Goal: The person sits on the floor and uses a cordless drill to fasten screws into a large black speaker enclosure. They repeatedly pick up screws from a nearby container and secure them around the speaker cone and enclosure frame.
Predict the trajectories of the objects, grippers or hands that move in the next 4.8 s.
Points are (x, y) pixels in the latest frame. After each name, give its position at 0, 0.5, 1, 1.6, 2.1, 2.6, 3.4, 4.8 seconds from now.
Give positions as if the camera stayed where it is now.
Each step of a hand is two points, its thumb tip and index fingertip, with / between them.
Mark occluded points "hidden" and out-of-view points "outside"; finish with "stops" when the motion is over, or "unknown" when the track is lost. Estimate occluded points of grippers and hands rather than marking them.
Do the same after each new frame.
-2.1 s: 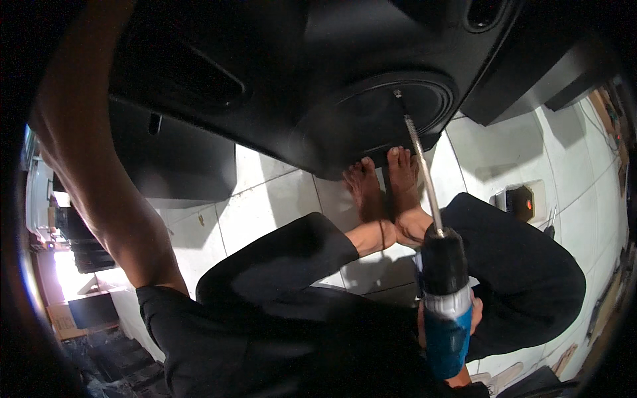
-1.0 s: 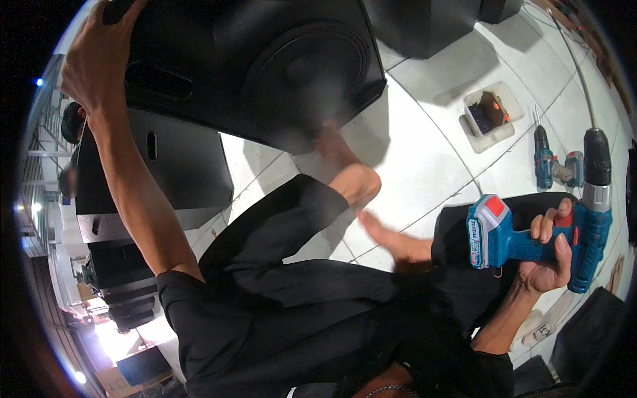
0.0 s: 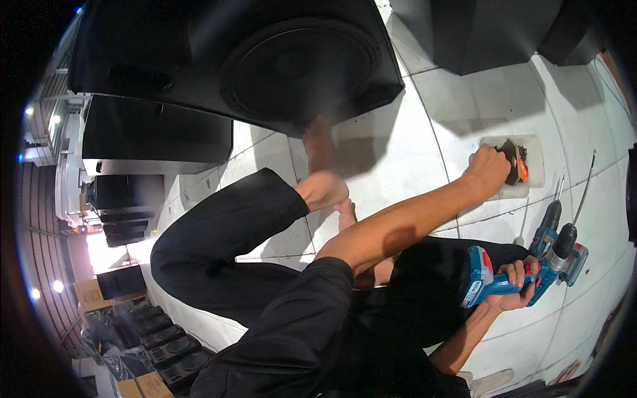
blue cordless drill with silver collar and long bit: (532, 277) (537, 272) (481, 259) (460, 247) (394, 220) (387, 218) (383, 213) (380, 209)
small black screw: hidden hidden (384, 104) (359, 118) hidden hidden hidden (344, 112)
left hand: (493, 176)/(491, 177) (508, 175)/(507, 172) (357, 90)/(377, 92) (343, 109)/(354, 111) (353, 120)/(344, 115) (349, 121)/(347, 120) (348, 116)/(346, 115) (381, 240)/(379, 205)
right hand: (533, 287)/(535, 271) (532, 285)/(535, 269) (451, 270)/(465, 247) (431, 249)/(455, 225) (414, 231)/(398, 200) (406, 226)/(393, 199) (404, 217)/(391, 194) (402, 214)/(398, 202)

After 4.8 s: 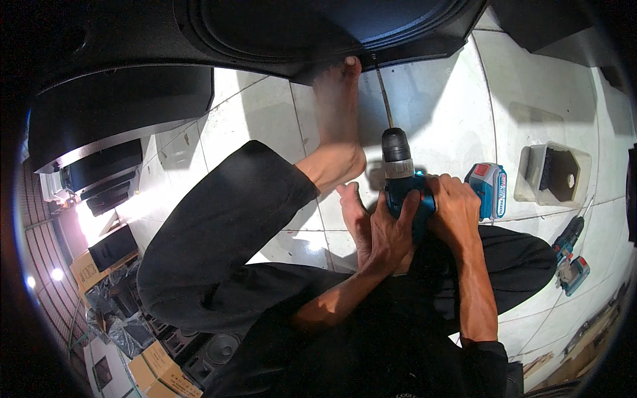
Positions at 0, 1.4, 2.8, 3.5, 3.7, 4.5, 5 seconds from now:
blue cordless drill with silver collar and long bit: (410, 189) (409, 181) (409, 171) (405, 167) (404, 167) (407, 166) (432, 212)
left hand: (405, 224)/(411, 186) (410, 201)/(397, 181) (390, 193)/(368, 189) (389, 180)/(375, 187) (386, 185)/(367, 186) (399, 162)/(410, 178) (370, 133)/(381, 139)
right hand: (436, 198)/(434, 184) (433, 192)/(429, 170) (438, 184)/(434, 161) (437, 181)/(431, 156) (437, 179)/(431, 157) (438, 175)/(432, 152) (452, 227)/(453, 199)

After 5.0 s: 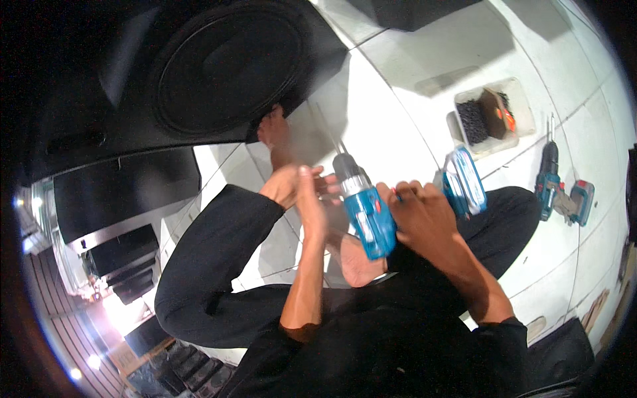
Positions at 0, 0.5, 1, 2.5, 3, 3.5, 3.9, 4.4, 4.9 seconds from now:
blue cordless drill with silver collar and long bit: (373, 209) (526, 260) (519, 250) (424, 210) (407, 203) (403, 209) (400, 209) (396, 207) (391, 193)
left hand: (303, 168)/(324, 169) (469, 129)/(468, 125) (485, 117)/(478, 113) (229, 23)/(257, 16) (223, 22)/(249, 12) (234, 22)/(257, 21) (237, 22)/(217, 13) (246, 19)/(217, 14) (241, 18)/(218, 10)
right hand: (400, 215)/(387, 190) (514, 288)/(520, 231) (500, 272)/(511, 218) (397, 216)/(418, 188) (393, 206)/(405, 183) (394, 210)/(394, 198) (397, 206)/(389, 201) (379, 214)/(382, 203) (378, 219)/(442, 184)

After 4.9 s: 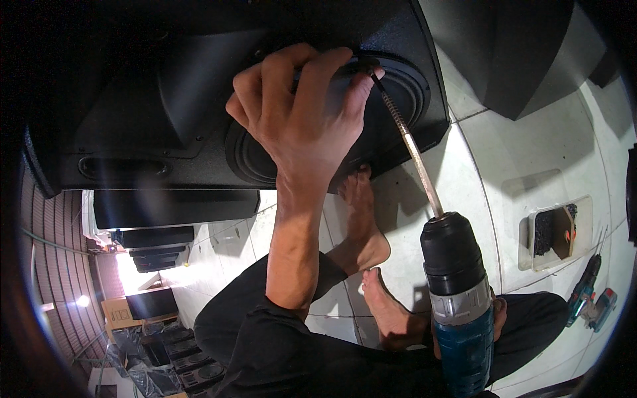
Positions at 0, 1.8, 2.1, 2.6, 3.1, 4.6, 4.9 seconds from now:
blue cordless drill with silver collar and long bit: (460, 301) (468, 273) (475, 266) (478, 256) (479, 237) (492, 392) (498, 379)
large black speaker enclosure: (224, 90) (224, 90) (224, 90) (224, 90) (224, 90) (255, 88) (240, 96)
left hand: (367, 77)/(343, 60) (479, 381)/(499, 371) (485, 379)/(504, 368) (492, 377)/(514, 362) (495, 375)/(519, 358) (65, 97)/(45, 125) (66, 98)/(48, 120)
right hand: (444, 326)/(503, 300) (520, 304)/(524, 312) (517, 288)/(519, 306) (530, 242)/(534, 286) (477, 277)/(494, 263) (506, 378)/(499, 374) (509, 364)/(509, 370)

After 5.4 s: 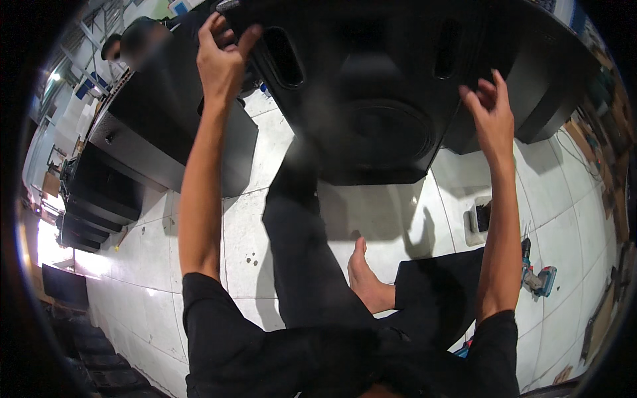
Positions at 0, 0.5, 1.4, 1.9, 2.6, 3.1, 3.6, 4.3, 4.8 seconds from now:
blue cordless drill with silver collar and long bit: (464, 349) (464, 349) (464, 349) (455, 363) (469, 358) (471, 377) (483, 323) (446, 302) (435, 283)
large black speaker enclosure: (363, 80) (364, 92) (339, 117) stops
small black screw: hidden hidden hidden hidden hidden hidden (429, 220) (411, 206) (408, 199)
left hand: (268, 32)/(230, 18) (287, 76)/(267, 72) (430, 198)/(430, 190) (469, 229)/(475, 221) (488, 206)/(488, 203) (465, 212)/(469, 214) (425, 199)/(431, 208) (403, 194)/(411, 199) (403, 196)/(407, 193)
right hand: (464, 93)/(491, 79) (449, 68)/(450, 67) (509, 276)/(525, 269) (439, 362)/(466, 370) (461, 359)/(482, 361) (462, 375)/(465, 376) (465, 334)/(465, 316) (431, 316)/(423, 306) (421, 289)/(416, 282)

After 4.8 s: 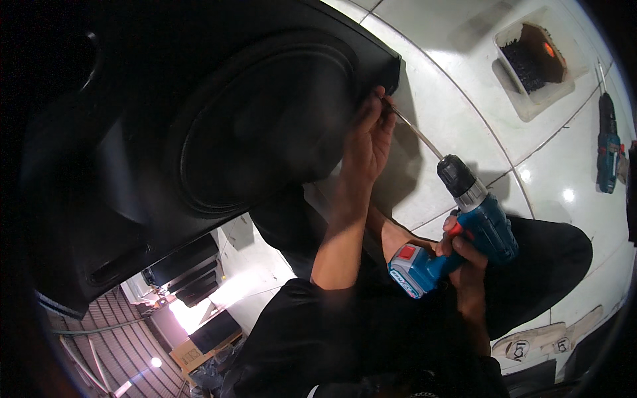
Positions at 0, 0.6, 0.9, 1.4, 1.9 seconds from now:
blue cordless drill with silver collar and long bit: (475, 227) (466, 226) (470, 225) (470, 222) (478, 208)
small black screw: (384, 101) (372, 102) (373, 98) (368, 86) (360, 77)
left hand: (372, 103)/(377, 92) (362, 101)/(367, 90) (363, 101)/(366, 88) (359, 96)/(365, 82) (359, 88)/(358, 77)
right hand: (455, 240)/(451, 223) (443, 240)/(438, 221) (444, 240)/(444, 216) (444, 233)/(442, 216) (455, 221)/(452, 211)

